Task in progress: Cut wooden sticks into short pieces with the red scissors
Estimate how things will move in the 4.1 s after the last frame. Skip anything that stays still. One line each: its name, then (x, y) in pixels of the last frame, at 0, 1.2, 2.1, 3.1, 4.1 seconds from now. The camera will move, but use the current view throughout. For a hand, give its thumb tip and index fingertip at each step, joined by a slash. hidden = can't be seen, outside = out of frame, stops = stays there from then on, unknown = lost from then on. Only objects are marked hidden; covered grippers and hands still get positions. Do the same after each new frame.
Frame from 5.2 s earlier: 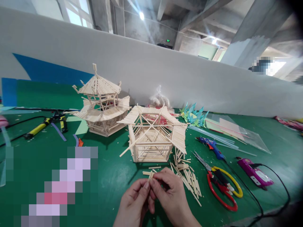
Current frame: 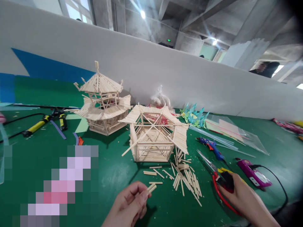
small bunch of wooden sticks: hidden (149, 172) (157, 186) (155, 183) (155, 178)
right hand: (220, 185)/(225, 176) (156, 182)/(153, 190) (153, 170)/(153, 180) (152, 171)/(149, 178) (153, 176)/(156, 183)

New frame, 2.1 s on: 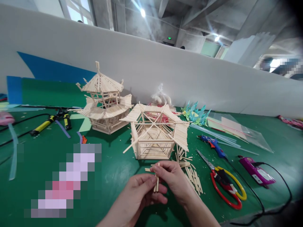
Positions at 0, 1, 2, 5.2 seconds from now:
small bunch of wooden sticks: (157, 182) (155, 179) (155, 175) (151, 175)
left hand: (158, 176)/(163, 184) (159, 177)/(164, 190) (160, 181)/(163, 185) (155, 174)/(158, 181)
right hand: (153, 167)/(153, 176) (151, 168)/(149, 175) (153, 172)/(156, 179) (226, 181)/(225, 175)

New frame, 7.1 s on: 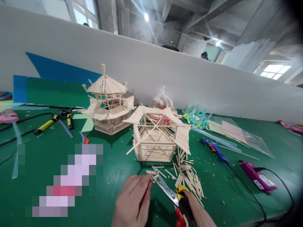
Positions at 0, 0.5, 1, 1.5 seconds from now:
left hand: (150, 188)/(159, 180) (152, 189)/(160, 185) (158, 182)/(161, 191) (159, 187)/(162, 194)

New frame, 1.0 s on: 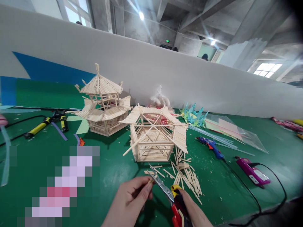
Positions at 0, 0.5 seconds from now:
right hand: (177, 223)/(173, 189) (185, 212)/(179, 185)

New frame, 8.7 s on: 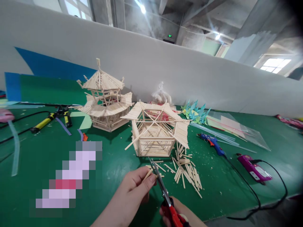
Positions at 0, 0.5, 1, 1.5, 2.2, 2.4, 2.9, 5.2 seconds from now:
red and yellow scissors: (168, 199) (166, 194) (166, 186) (168, 191) (179, 189) (177, 186) (179, 187) hidden
small bunch of wooden sticks: (149, 173) (151, 170) (150, 163) (150, 167) hidden hidden hidden (132, 167)
left hand: (157, 174)/(154, 189) (155, 173)/(155, 186) (156, 162)/(154, 176) (157, 166)/(156, 180) (138, 174)/(141, 165) (135, 176)/(139, 162) (134, 176)/(136, 181) (133, 167)/(136, 170)
right hand: (163, 197)/(158, 212) (160, 198)/(162, 209) (164, 199)/(162, 197) (163, 201)/(161, 193) (175, 215)/(172, 194) (176, 213)/(173, 193) (167, 198)/(170, 190) unknown

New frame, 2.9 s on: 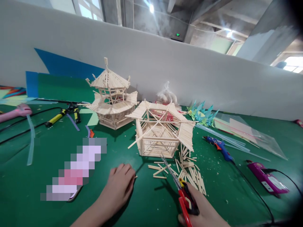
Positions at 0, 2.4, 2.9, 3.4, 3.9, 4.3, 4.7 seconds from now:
red and yellow scissors: (181, 191) hidden (223, 180) (225, 184) stops
small bunch of wooden sticks: hidden (134, 166) (136, 167) (130, 174) (141, 174) hidden hidden
left hand: (136, 175)/(137, 180) (135, 167)/(138, 170) (137, 168)/(139, 171) (133, 167)/(134, 167) (142, 167)/(146, 170) (145, 170)/(147, 175) (149, 171)/(151, 176)

